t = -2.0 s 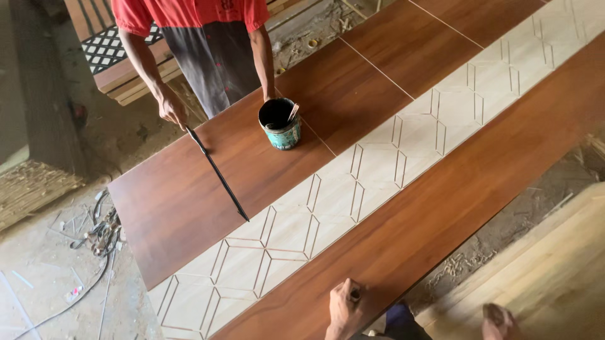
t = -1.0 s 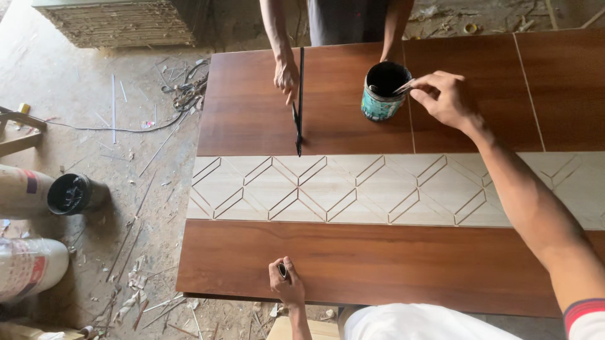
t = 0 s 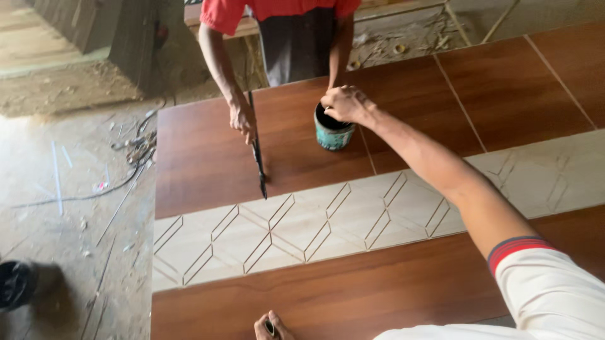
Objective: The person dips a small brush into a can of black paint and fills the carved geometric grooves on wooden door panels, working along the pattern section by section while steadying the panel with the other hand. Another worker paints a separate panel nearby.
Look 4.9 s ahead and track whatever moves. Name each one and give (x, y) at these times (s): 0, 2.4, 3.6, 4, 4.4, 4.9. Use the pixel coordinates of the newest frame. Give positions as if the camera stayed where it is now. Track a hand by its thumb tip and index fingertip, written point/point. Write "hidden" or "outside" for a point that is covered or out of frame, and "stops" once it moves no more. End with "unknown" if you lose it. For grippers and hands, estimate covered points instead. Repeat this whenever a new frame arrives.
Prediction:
small toothbrush-style paint brush: hidden hidden (282, 254) (207, 265) (181, 274) (320, 249)
small dark metal scraper: (270, 328) (224, 313) (194, 326) stops
left hand: (267, 313)/(267, 318) (213, 308)/(204, 310) (182, 321)/(177, 324) (185, 321)/(181, 325) (183, 321)/(179, 324) (179, 322)/(178, 325)
right hand: (323, 111)/(323, 105) (477, 179)/(477, 185) (296, 247)/(296, 244) (221, 260)/(221, 257) (196, 268)/(195, 266) (330, 247)/(328, 247)

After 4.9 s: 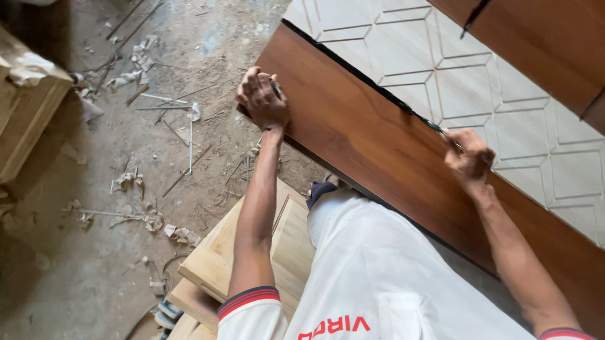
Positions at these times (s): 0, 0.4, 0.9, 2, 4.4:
small toothbrush-style paint brush: (439, 130) (504, 181) (401, 97) (449, 136) hidden
small dark metal scraper: (276, 89) (271, 88) (278, 88) (268, 87) (268, 64)
left hand: (272, 73)/(268, 75) (271, 76)/(265, 79) (274, 74)/(269, 76) (267, 71)/(260, 72) (270, 40)/(257, 38)
right hand: (449, 137)/(449, 136) (522, 194)/(522, 193) (416, 106)/(416, 101) (472, 148)/(465, 146) (547, 169)/(553, 167)

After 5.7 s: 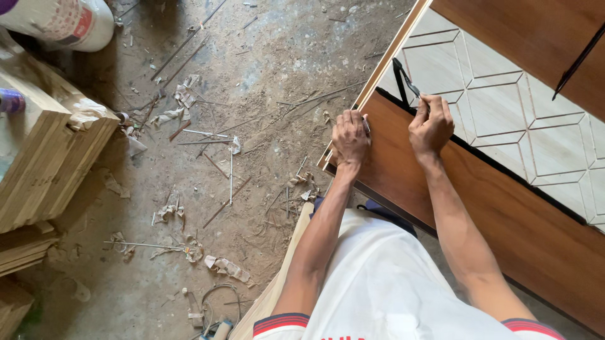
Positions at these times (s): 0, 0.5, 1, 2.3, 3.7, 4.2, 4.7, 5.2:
small toothbrush-style paint brush: (409, 83) (434, 127) (419, 131) (444, 41) (431, 34) (480, 33) (460, 57) (456, 54)
small dark metal scraper: (366, 127) (366, 127) (365, 127) (360, 128) (352, 131) (350, 129) (356, 129) (366, 134)
left hand: (361, 113)/(356, 114) (362, 114)/(355, 116) (360, 114)/(355, 116) (358, 116)/(352, 119) (351, 119)/(344, 124) (349, 116)/(343, 122) (354, 115)/(347, 119) (365, 123)/(357, 124)
right hand: (423, 99)/(424, 96) (446, 139)/(447, 137) (423, 144)/(426, 147) (469, 39)/(464, 36) (452, 32)/(447, 25) (504, 36)/(500, 33) (463, 72)/(468, 74) (454, 69)/(456, 72)

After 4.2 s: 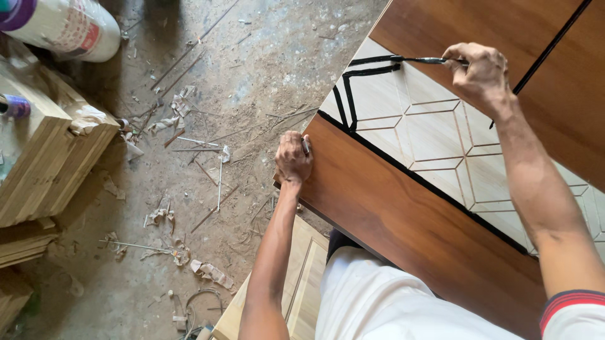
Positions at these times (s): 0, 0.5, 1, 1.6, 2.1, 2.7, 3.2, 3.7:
small toothbrush-style paint brush: (427, 60) (406, 83) (399, 81) (430, 138) (408, 96) (416, 147) (430, 188) (424, 181)
small dark metal scraper: (306, 146) (311, 147) (324, 151) (323, 153) (314, 148) (308, 149) stops
left hand: (305, 135)/(300, 139) (310, 134)/(304, 137) (323, 141)/(316, 141) (320, 144)/(314, 141) (313, 138)/(306, 138) (308, 137)/(302, 141) stops
right hand: (449, 65)/(446, 61) (409, 97)/(413, 99) (398, 94)/(400, 98) (440, 149)/(445, 149) (417, 108)/(421, 109) (425, 161)/(426, 163) (437, 199)/(439, 199) (430, 194)/(431, 196)

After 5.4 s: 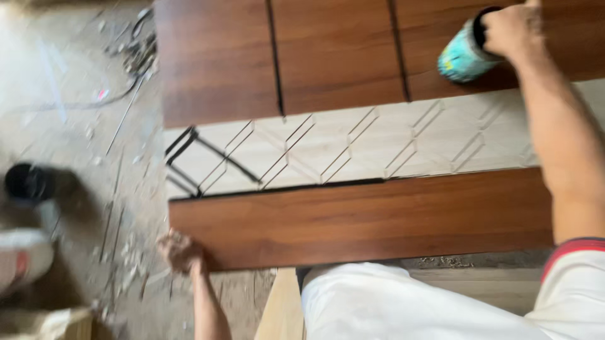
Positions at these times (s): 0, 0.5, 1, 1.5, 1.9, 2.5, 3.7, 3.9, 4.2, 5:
small toothbrush-style paint brush: hidden hidden hidden (306, 146) (255, 149) (226, 122) (245, 147) (245, 153) (270, 140) (272, 140)
small dark metal scraper: hidden (184, 235) (184, 236) (187, 234) (193, 234) (204, 226) (208, 222) stops
left hand: (179, 225)/(168, 228) (168, 225)/(161, 228) (172, 226)/(164, 231) (177, 227)/(164, 232) (184, 229)/(180, 234) (196, 225)/(196, 228) (200, 220)/(199, 223) stops

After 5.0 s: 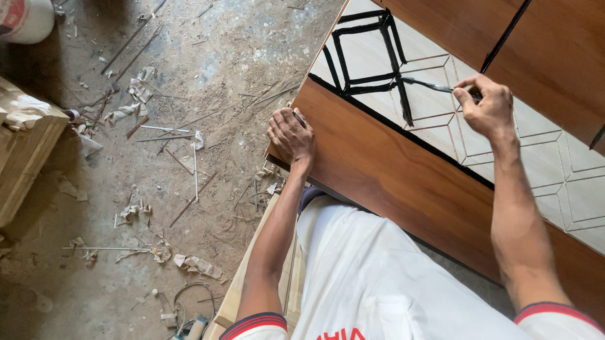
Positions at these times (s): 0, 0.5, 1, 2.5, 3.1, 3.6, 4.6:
small toothbrush-style paint brush: (436, 87) (398, 110) (397, 83) (402, 118) (402, 127) (490, 186) outside
small dark metal scraper: (301, 119) (297, 119) (300, 117) (292, 117) (287, 115) (264, 110) (293, 143)
left hand: (295, 113)/(288, 112) (293, 112)/(286, 111) (294, 111)/(288, 110) (289, 106)/(280, 107) (283, 106)/(276, 107) (272, 99)/(248, 91) (295, 134)/(289, 131)
right hand: (453, 91)/(454, 89) (405, 128)/(407, 129) (393, 97)/(396, 103) (407, 132)/(410, 131) (409, 143)/(412, 142) (508, 203)/(500, 200) outside

